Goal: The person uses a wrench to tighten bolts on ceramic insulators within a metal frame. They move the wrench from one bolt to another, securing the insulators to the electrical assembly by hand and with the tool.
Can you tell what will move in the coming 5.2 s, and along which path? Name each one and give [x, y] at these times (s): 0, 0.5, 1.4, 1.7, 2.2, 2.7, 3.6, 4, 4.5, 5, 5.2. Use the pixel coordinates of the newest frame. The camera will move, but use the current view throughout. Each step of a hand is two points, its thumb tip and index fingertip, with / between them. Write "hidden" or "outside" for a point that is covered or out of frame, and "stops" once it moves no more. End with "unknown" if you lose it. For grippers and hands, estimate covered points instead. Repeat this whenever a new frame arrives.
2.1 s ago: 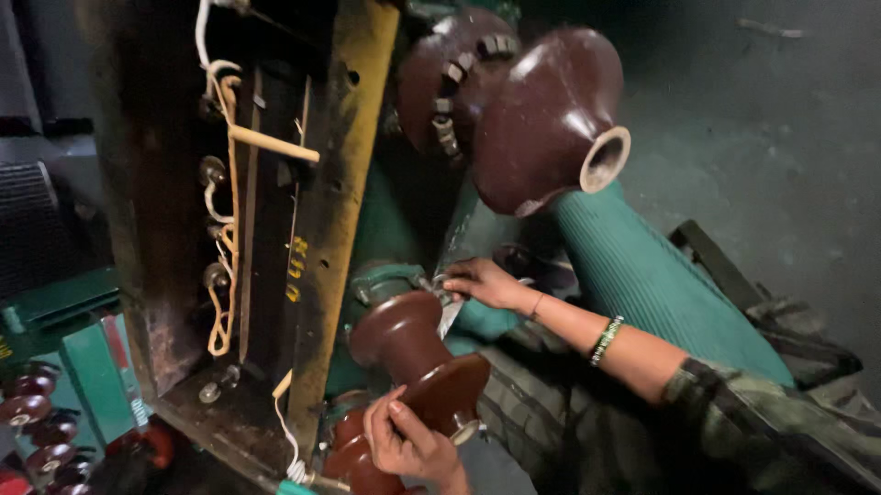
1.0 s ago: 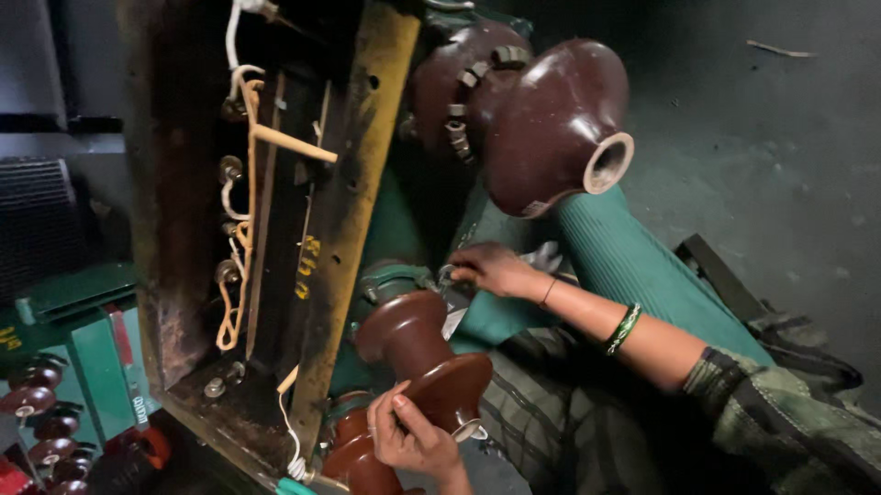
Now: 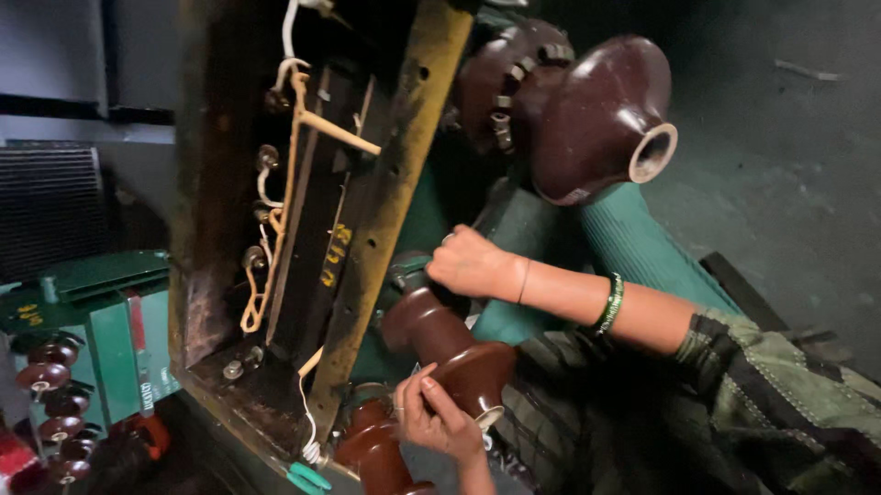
steel open-ended wrench: hidden hidden hidden hidden [526, 207] [486, 192] [499, 246] [520, 238] [505, 223] [515, 228] [524, 219]
left hand: [424, 377]/[429, 367] [448, 369]/[453, 360] [403, 301]/[393, 283] [414, 286]/[423, 258] [418, 285]/[411, 254] [419, 281]/[369, 264] [391, 286]/[364, 273] [387, 288]/[364, 276] [389, 289]/[377, 279] stops
right hand: [451, 276]/[458, 274] [441, 278]/[450, 268] [460, 251]/[465, 246] [455, 263]/[449, 259] [559, 217]/[556, 204] [506, 188]/[512, 177] [525, 242]/[528, 239] [537, 237]/[546, 234] [528, 215]/[531, 215] [535, 224]/[537, 222] [544, 217]/[548, 215]

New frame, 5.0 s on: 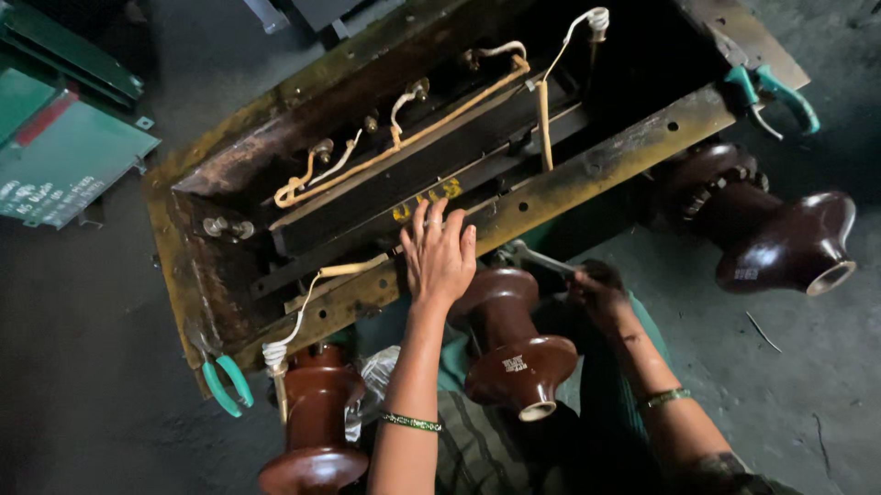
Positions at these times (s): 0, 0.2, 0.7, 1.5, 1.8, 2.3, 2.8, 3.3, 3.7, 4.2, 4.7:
steel open-ended wrench: [557, 265] [565, 264] [555, 263] [577, 259] [590, 256] [550, 274] [556, 268] [573, 269] [594, 270] [557, 277] [549, 272]
left hand: [471, 227]/[460, 212] [471, 229]/[460, 213] [472, 228]/[461, 214] [456, 224]/[456, 203] [453, 228]/[461, 212] [453, 237]/[459, 218] [457, 235]/[461, 217] [468, 232]/[466, 212] [462, 234]/[466, 221] stops
right hand: [577, 274]/[577, 274] [583, 275]/[586, 276] [576, 270]/[575, 269] [468, 275]/[456, 248] [636, 266]/[643, 270] [576, 287]/[577, 283] [582, 281]/[584, 282] [509, 282]/[505, 277] [647, 268]/[652, 265] [580, 291]/[578, 288] [565, 288]/[568, 296]

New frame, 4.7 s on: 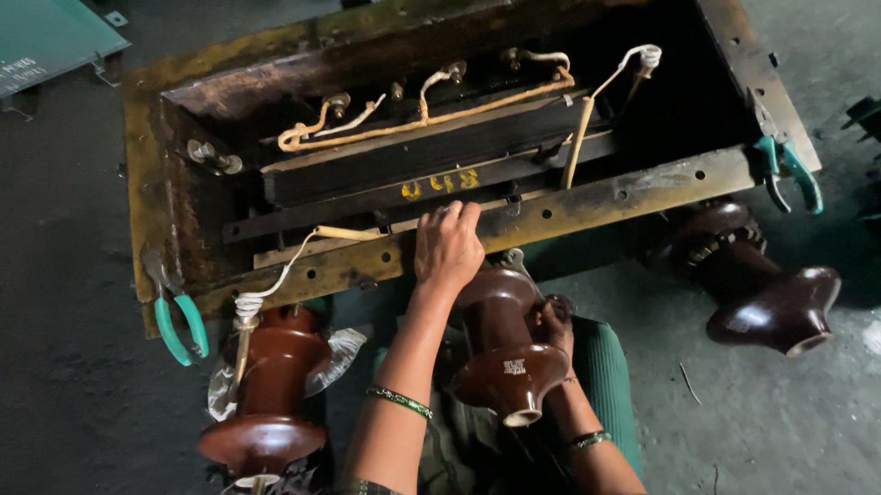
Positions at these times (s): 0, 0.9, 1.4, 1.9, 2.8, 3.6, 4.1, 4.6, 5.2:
steel open-ended wrench: [533, 285] [501, 220] [607, 292] [540, 286] [580, 263] [631, 330] [678, 393] [423, 330] [407, 281]
left hand: [467, 226]/[472, 215] [482, 227]/[481, 220] [474, 226]/[476, 217] [467, 228]/[469, 221] [470, 227]/[473, 219] [479, 227]/[482, 220] [456, 396]/[498, 358] [410, 360]/[417, 356] [404, 288]/[397, 294]
right hand: [545, 303]/[545, 312] [499, 277]/[497, 263] [648, 303]/[654, 298] [564, 302]/[561, 302] [620, 267]/[626, 267] [517, 264]/[502, 253] [716, 432]/[696, 441] [575, 440]/[569, 411] outside/[600, 481]

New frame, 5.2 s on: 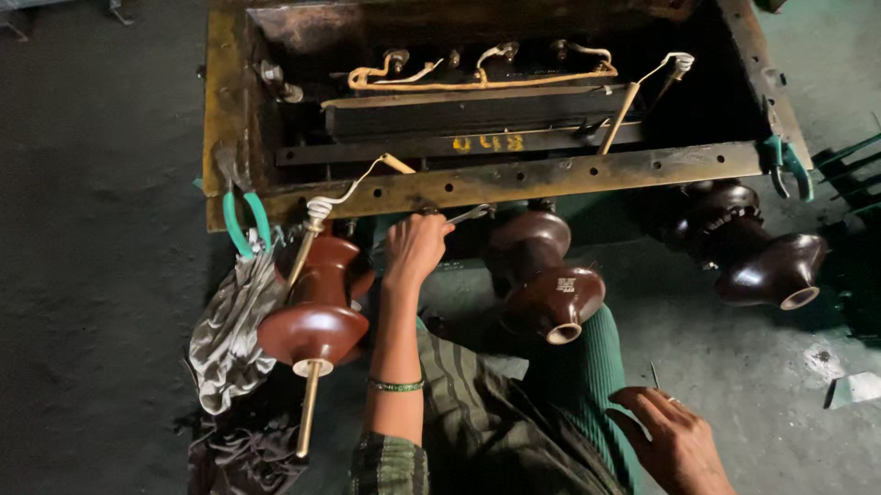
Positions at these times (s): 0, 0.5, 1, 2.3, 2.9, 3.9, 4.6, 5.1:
steel open-ended wrench: [454, 220] [455, 224] [452, 224] [444, 297] [433, 327] [435, 338] stops
left hand: [452, 225]/[441, 233] [449, 227]/[442, 237] [449, 225]/[438, 232] [445, 301]/[449, 302] [439, 331]/[446, 333] [440, 332]/[441, 337] [441, 336]/[444, 345] [436, 332]/[443, 337]
right hand: [613, 415]/[615, 396] [607, 409]/[607, 396] [592, 420]/[590, 413] [573, 380]/[569, 372] [484, 205]/[494, 197] [509, 189]/[514, 183] [485, 202]/[490, 193] [433, 277]/[431, 237]

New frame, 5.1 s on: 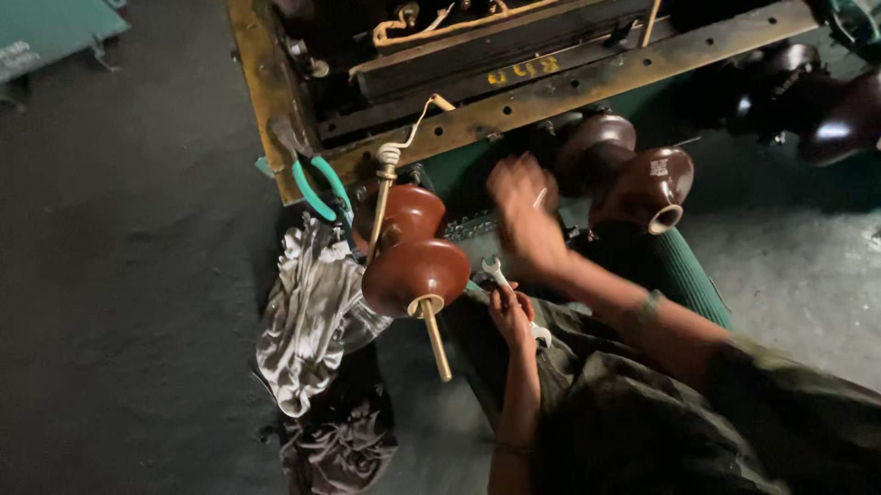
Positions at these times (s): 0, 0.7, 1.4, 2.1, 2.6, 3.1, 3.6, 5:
steel open-ended wrench: [512, 298] [513, 224] [514, 236] [526, 252] [552, 256] [582, 261] [518, 232] [590, 278]
left hand: [508, 286]/[515, 290] [524, 212]/[526, 212] [546, 230]/[527, 221] [524, 254]/[526, 251] [563, 254]/[554, 260] [592, 258]/[598, 258] [515, 244]/[519, 232] [575, 266]/[563, 259]
right hand: [511, 218]/[504, 176] [654, 371]/[631, 350] [647, 363]/[643, 358] [521, 224]/[518, 232] [557, 275]/[548, 253] [577, 279]/[558, 272] [675, 340]/[663, 329] [661, 335]/[653, 326]

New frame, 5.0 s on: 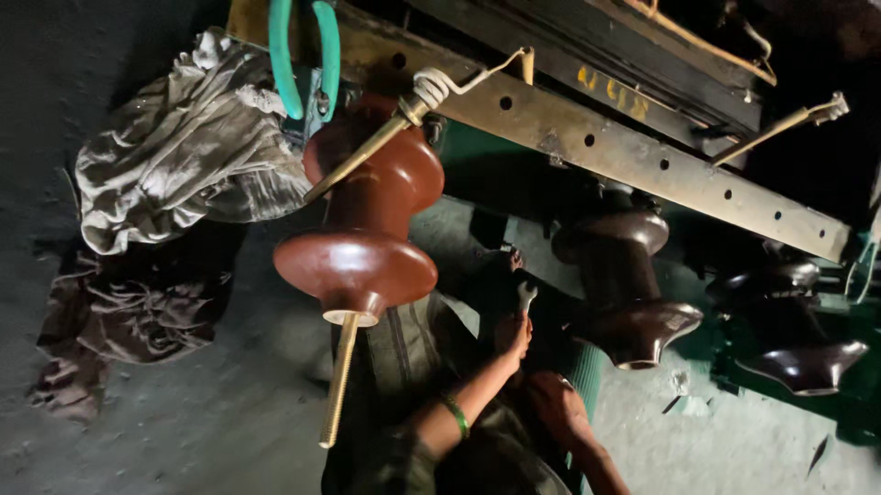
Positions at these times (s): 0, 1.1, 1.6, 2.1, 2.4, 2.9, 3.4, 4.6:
steel open-ended wrench: [524, 311] [488, 198] [518, 283] [418, 325] [378, 323] [375, 335] [397, 346] [428, 361]
left hand: [521, 293]/[515, 274] [515, 205]/[511, 212] [520, 281]/[520, 295] [432, 328]/[431, 338] [395, 323]/[392, 346] [392, 332]/[390, 350] [412, 349]/[408, 368] [439, 368]/[430, 374]
right hand: [534, 388]/[534, 375] [524, 380]/[526, 375] [527, 360]/[526, 353] [552, 228]/[541, 238] [562, 221]/[563, 217] [589, 234]/[591, 232] [621, 240]/[624, 236] [652, 244]/[653, 237]

